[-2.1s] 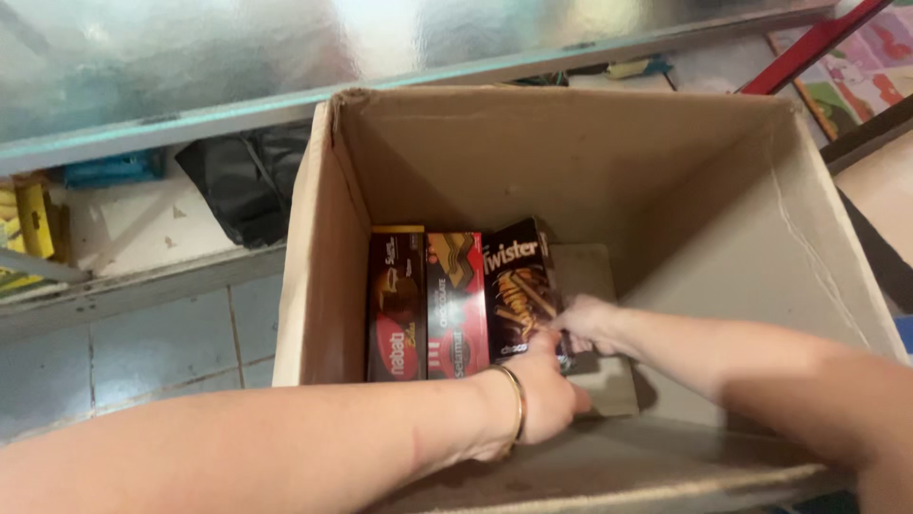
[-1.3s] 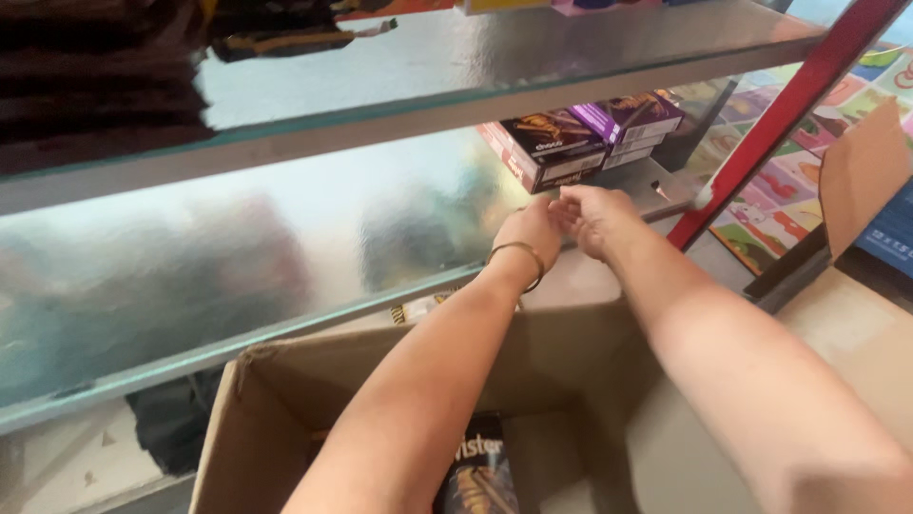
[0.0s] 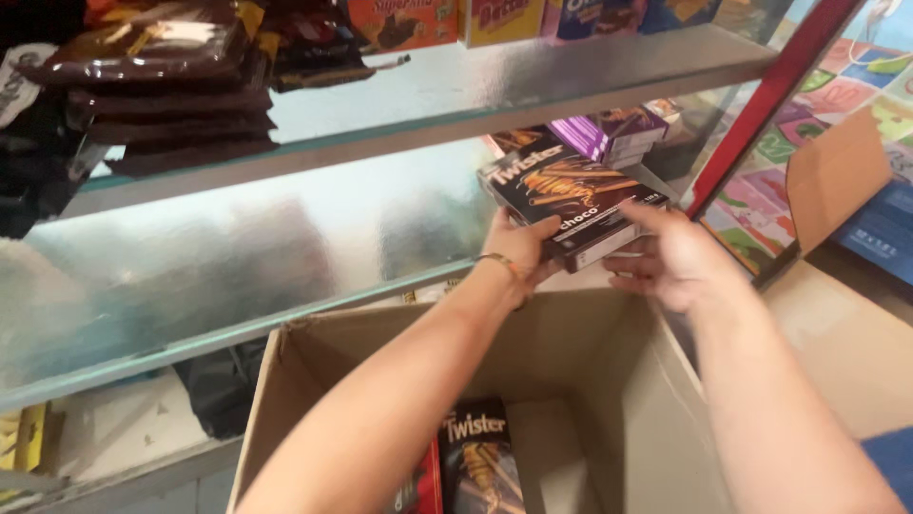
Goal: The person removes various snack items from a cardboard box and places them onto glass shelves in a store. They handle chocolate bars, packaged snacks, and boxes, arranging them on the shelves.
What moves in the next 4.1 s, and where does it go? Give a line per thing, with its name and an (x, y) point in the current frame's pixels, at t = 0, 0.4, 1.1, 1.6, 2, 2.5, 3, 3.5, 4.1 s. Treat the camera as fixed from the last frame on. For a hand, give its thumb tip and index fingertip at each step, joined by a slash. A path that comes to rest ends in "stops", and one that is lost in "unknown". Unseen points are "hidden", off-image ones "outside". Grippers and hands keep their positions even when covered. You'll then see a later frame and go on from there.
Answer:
dark Twister choco box: (571, 194) (607, 375) (558, 477) (497, 501) (475, 508) (468, 452) stops
left hand: (560, 218)/(537, 196) (547, 444)/(497, 347) (463, 438)/(456, 401) (449, 462)/(436, 427) (462, 443)/(452, 408) (575, 220)/(570, 208) (577, 239)/(572, 231) (587, 233)/(581, 233) (585, 229)/(583, 232)
right hand: (624, 214)/(631, 211) (654, 337)/(637, 308) (556, 442)/(562, 408) (522, 491)/(529, 459) (510, 492)/(504, 479) (578, 256)/(559, 249) (618, 206)/(614, 202) (606, 141)/(599, 158) (604, 139)/(597, 158)

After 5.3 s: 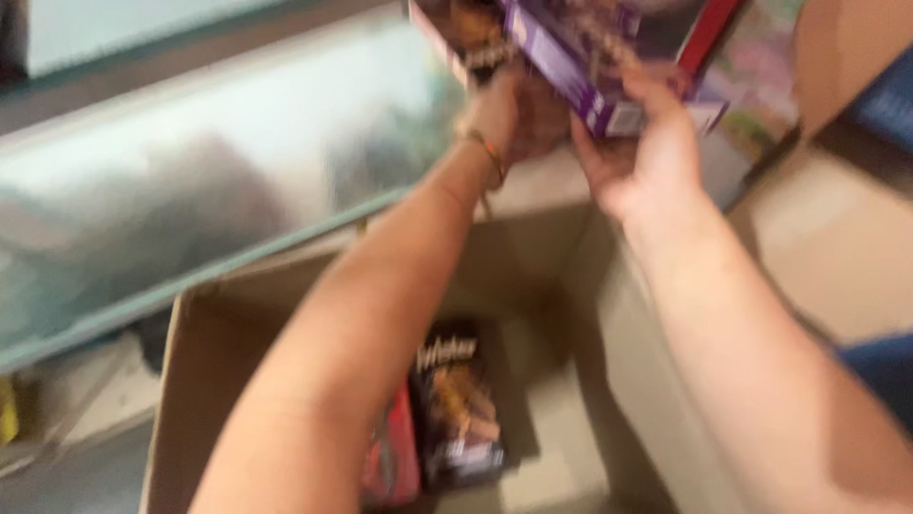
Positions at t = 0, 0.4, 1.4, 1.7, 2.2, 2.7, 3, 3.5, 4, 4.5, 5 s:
purple Twister black box: (606, 64) (517, 283) (532, 375) (520, 377) (508, 387) (535, 370) stops
purple Twister black box: (638, 9) (638, 9) (638, 9) (638, 9) (638, 9) (638, 9) outside outside (610, 1) (632, 62) (479, 314)
left hand: (526, 64)/(560, 77) (456, 284)/(465, 252) (523, 385)/(516, 383) (516, 384)/(513, 384) (519, 354)/(520, 342) (545, 86)/(549, 80) (557, 50)/(555, 64) (565, 41)/(559, 58) (553, 32)/(563, 60) (508, 76)/(521, 97) (365, 327)/(428, 330)
right hand: (634, 74)/(625, 66) (644, 242)/(631, 210) (565, 391)/(558, 357) (572, 378)/(566, 343) (582, 348)/(572, 308) (564, 243)/(553, 226) (560, 272)/(565, 262) (557, 275)/(560, 254) (556, 270)/(558, 255) (574, 251)/(570, 241) (588, 262)/(573, 239)

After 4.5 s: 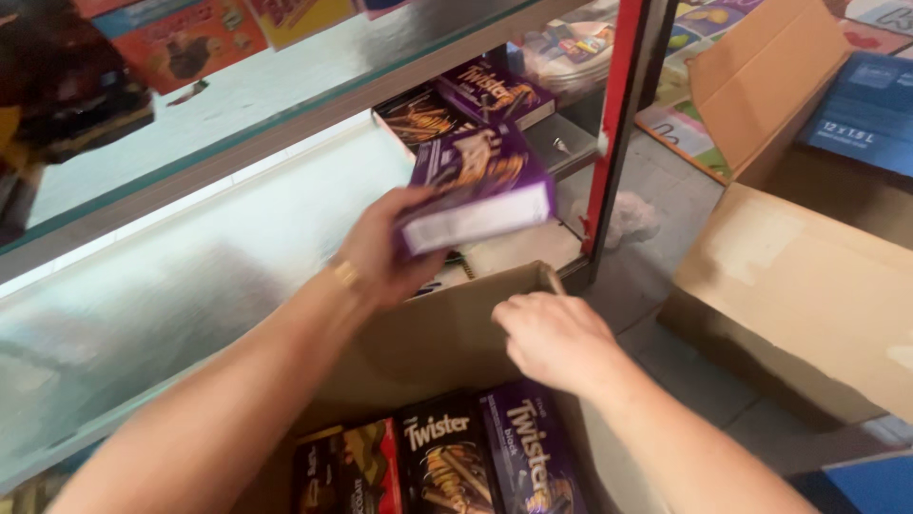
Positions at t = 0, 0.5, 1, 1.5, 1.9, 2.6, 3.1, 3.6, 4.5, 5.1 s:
purple Twister black box: (478, 186) (371, 443) (481, 483) (520, 478) (522, 477) (505, 408) stops
left hand: (422, 188)/(440, 201) (297, 453)/(368, 443) (465, 509)/(470, 504) outside/(506, 472) outside/(572, 504) (449, 269)/(451, 264) (475, 190)/(465, 154) (481, 190)/(459, 152) (484, 185)/(460, 153) (487, 185)/(461, 154)
right hand: (517, 336)/(513, 326) (533, 345)/(516, 323) (528, 330)/(514, 320) (524, 334)/(512, 324) (523, 341)/(511, 330) (520, 313)/(508, 299) (521, 321)/(511, 305) (519, 329)/(510, 314) (510, 324)/(501, 308) (505, 326)/(498, 312)

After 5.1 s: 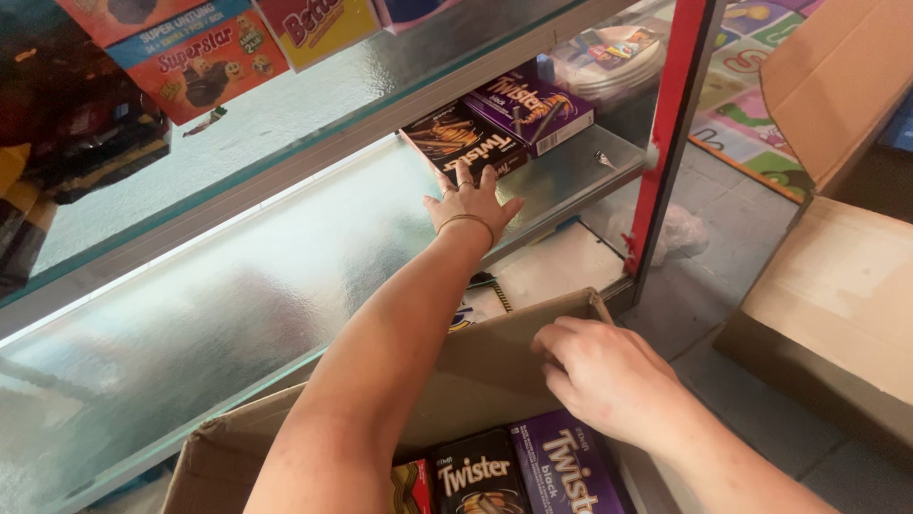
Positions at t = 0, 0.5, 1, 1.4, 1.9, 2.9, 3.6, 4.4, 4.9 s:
large plain brown cardboard box: (449, 428) (449, 428) (449, 428) (414, 428) (390, 434) outside outside outside outside
left hand: (521, 200)/(490, 166) (517, 200)/(487, 166) (501, 285)/(478, 230) (317, 441)/(306, 364) outside/(162, 450) outside outside outside outside/(105, 480)
right hand: (553, 372)/(544, 353) (548, 376)/(541, 354) (556, 364)/(543, 339) (575, 354)/(556, 322) (566, 337)/(538, 332) outside outside outside (266, 441)/(252, 425)

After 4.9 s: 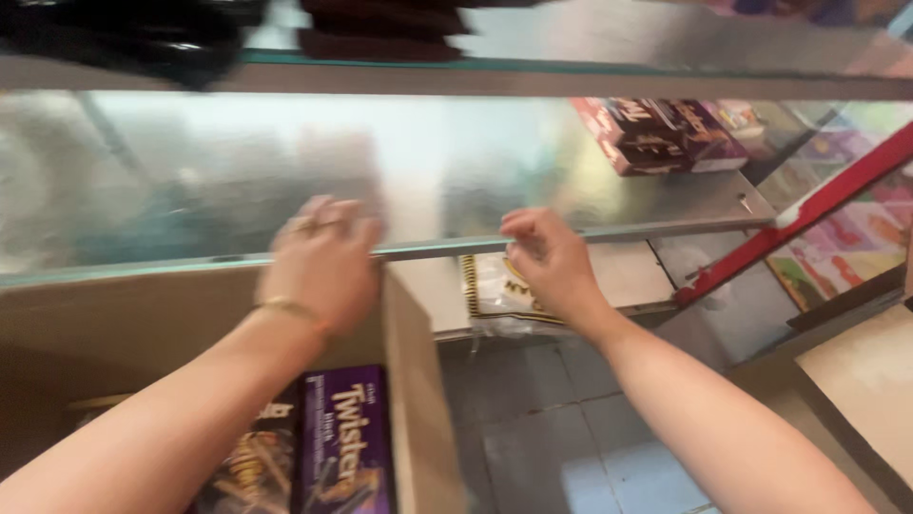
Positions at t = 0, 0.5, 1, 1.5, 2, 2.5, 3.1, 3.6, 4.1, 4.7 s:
dark Twister choco box: (635, 136) (620, 143) (623, 135) (658, 127) (659, 127) (660, 128) (664, 128) (662, 126) (669, 124) (674, 124)
large plain brown cardboard box: (228, 407) (333, 273) stops
left hand: (359, 263)/(367, 227) (580, 141)/(576, 139) (574, 108)/(559, 96) (541, 72)/(531, 60) (519, 46)/(507, 33) (518, 44)/(506, 32) (535, 57)/(523, 45) (541, 71)/(529, 60) stops
right hand: (508, 247)/(505, 231) (627, 168)/(635, 155) (618, 164)/(642, 150) (621, 161)/(639, 146) (608, 167)/(641, 142) (617, 165)/(646, 141) (625, 165)/(647, 146) (602, 171)/(641, 151) (619, 166)/(650, 147) (620, 165)/(654, 146)

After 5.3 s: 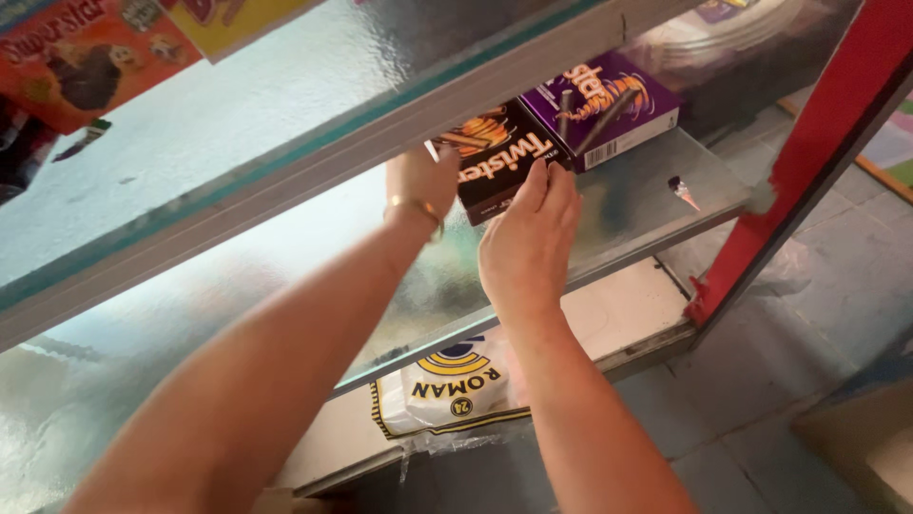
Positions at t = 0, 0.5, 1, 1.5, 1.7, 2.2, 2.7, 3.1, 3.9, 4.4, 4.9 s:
dark Twister choco box: (496, 158) (473, 163) hidden hidden hidden hidden hidden hidden hidden hidden hidden
left hand: (450, 148)/(432, 122) (454, 284)/(433, 214) (353, 459)/(310, 328) outside outside outside unknown
right hand: (515, 205)/(545, 159) (517, 203)/(544, 154) (408, 420)/(371, 343) (863, 488)/(845, 372) outside unknown

